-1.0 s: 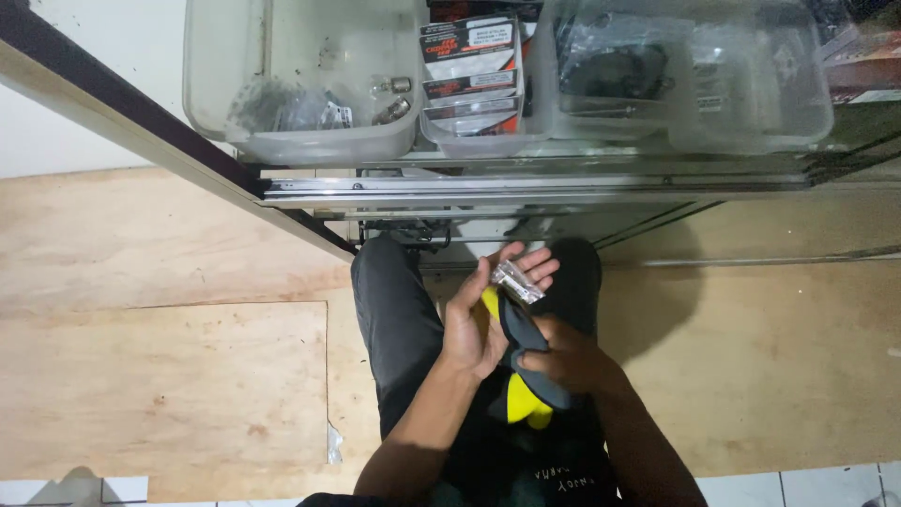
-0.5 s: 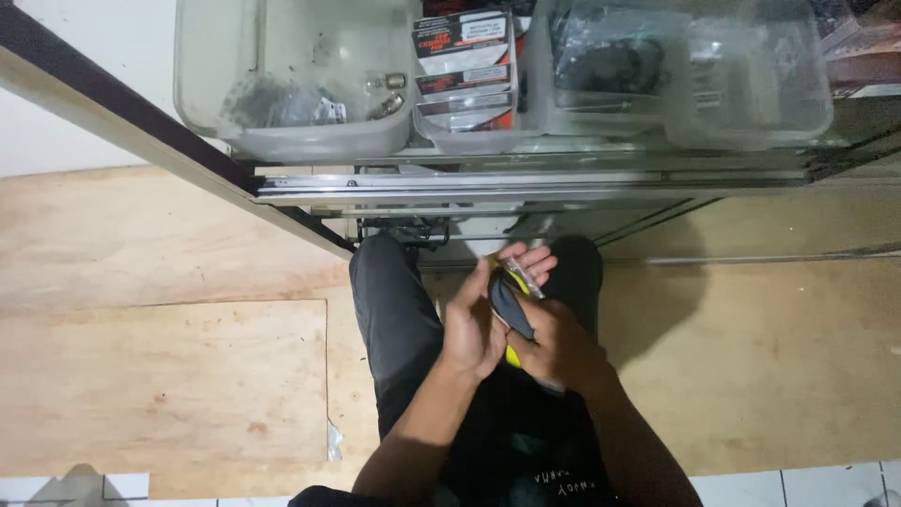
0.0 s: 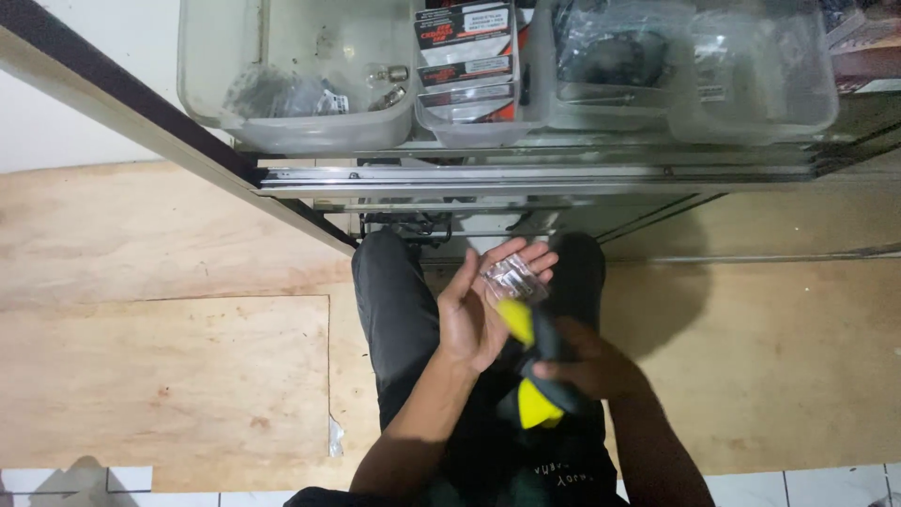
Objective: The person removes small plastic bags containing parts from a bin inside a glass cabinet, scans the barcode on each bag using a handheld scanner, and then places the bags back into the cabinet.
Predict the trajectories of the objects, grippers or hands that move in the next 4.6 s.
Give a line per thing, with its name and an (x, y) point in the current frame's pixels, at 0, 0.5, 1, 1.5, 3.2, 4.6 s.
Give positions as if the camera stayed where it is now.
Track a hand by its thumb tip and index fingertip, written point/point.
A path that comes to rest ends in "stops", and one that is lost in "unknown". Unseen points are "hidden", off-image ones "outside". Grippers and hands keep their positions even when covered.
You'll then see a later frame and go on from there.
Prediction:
small clear plastic bag of metal parts: (514, 280) (508, 284) (507, 275) (504, 276) (542, 280) (503, 269)
yellow and gray cloth: (541, 359) (535, 286) (544, 272) (557, 266) (547, 371) (504, 341)
left hand: (470, 251)/(522, 238) (497, 270)/(509, 241) (491, 270)/(496, 233) (479, 266)/(492, 233) (527, 304)/(572, 271) (469, 255)/(517, 242)
right hand: (540, 371)/(534, 352) (538, 314)/(537, 286) (536, 309)/(541, 271) (541, 301)/(553, 287) (551, 318)/(544, 303) (496, 354)/(486, 343)

